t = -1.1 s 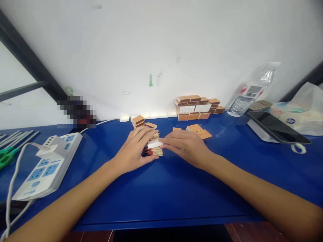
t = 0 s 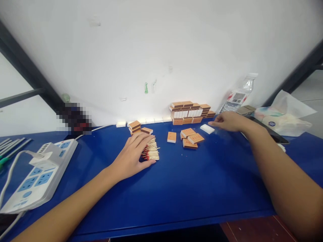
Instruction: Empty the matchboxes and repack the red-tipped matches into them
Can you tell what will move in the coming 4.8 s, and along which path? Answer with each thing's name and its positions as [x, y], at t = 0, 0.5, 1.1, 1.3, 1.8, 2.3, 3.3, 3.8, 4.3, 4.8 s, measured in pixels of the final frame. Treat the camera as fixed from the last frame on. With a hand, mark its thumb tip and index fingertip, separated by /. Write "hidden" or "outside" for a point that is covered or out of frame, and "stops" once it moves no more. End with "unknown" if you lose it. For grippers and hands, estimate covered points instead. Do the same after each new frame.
white matchbox tray: [207, 128] [207, 128] [158, 151] [142, 133] [119, 121] [121, 120] [124, 118] [123, 114] [162, 117] [163, 117]
left hand: [154, 160]/[157, 137] [156, 163]/[156, 136] [158, 161]/[158, 145] [140, 138]/[140, 129] [120, 121]/[116, 119] [119, 120]/[116, 117] [125, 118]/[122, 117] [125, 116]/[120, 111] [164, 118]/[162, 118] [163, 117]/[163, 116]
right hand: [207, 124]/[219, 127] [202, 129]/[209, 127] [158, 158]/[152, 150] [161, 149]/[157, 140] [167, 142]/[164, 142] [166, 143]/[165, 145] [165, 146]/[164, 147] [164, 147]/[165, 149] [164, 149]/[167, 151] [164, 151]/[167, 153]

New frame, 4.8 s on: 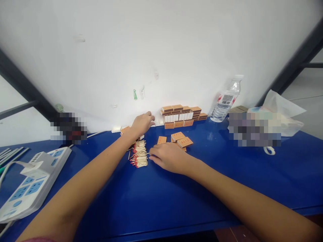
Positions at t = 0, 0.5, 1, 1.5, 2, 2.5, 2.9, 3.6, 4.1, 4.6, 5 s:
orange matchbox sleeve: [161, 141] [161, 141] [159, 141] [141, 147] [141, 148] [140, 151] [143, 149] [155, 143] hidden hidden hidden
white matchbox tray: hidden hidden hidden hidden [120, 152] [119, 154] [122, 151] [125, 147] [127, 150] stops
bunch of red-tipped matches: hidden hidden hidden hidden hidden hidden [136, 151] [137, 146] [139, 150] [140, 152] [141, 156]
left hand: [153, 122]/[154, 121] [126, 146]/[127, 145] [131, 153]/[133, 150] [139, 154]/[139, 144] [140, 156]/[137, 143] [139, 157]/[135, 142] [139, 157]/[137, 145] [134, 151]/[131, 141] [135, 155]/[135, 143] [137, 157]/[138, 146] [137, 158]/[139, 148]
right hand: [151, 157]/[155, 159] [171, 129]/[175, 131] [156, 146]/[160, 139] [139, 153]/[148, 148] [141, 147]/[148, 151] [146, 152]/[144, 148] [149, 153]/[144, 146] [158, 148]/[156, 140] [143, 148]/[142, 148] [141, 149]/[143, 151] [142, 155]/[141, 150]

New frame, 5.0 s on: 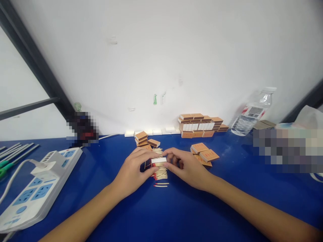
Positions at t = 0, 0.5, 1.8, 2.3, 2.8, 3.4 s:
white matchbox tray: [159, 161] [158, 162] [156, 152] [157, 126] [157, 128] [158, 130]
left hand: [158, 167]/[162, 156] [161, 170]/[162, 158] [154, 155]/[156, 158] [147, 151]/[148, 149] [146, 152]/[149, 150] [158, 164]/[158, 154]
right hand: [164, 164]/[162, 158] [164, 166]/[161, 162] [163, 162]/[160, 163] [163, 130]/[163, 132] [163, 131]/[163, 131] [178, 159]/[178, 151]

